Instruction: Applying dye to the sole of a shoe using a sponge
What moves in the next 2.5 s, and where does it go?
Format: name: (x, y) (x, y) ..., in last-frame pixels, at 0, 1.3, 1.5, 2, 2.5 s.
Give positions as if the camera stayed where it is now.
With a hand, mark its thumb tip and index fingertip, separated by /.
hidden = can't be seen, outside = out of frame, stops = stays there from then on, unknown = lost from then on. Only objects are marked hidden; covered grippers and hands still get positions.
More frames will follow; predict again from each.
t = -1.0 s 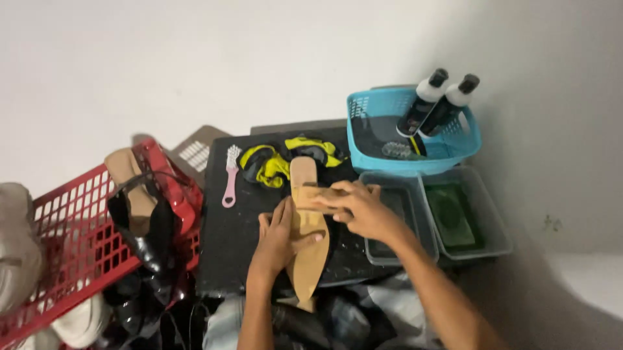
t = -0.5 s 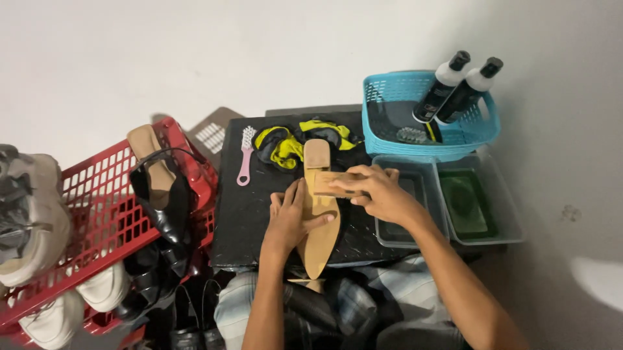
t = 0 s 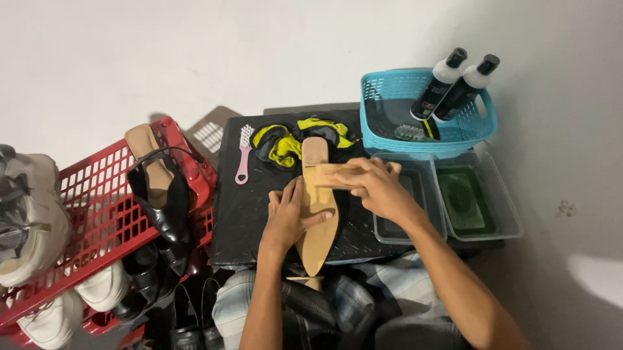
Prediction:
right hand: (354, 196)/(335, 180) (344, 196)/(331, 189) (346, 197)/(340, 192) (347, 198)/(332, 178) (345, 200)/(327, 185)

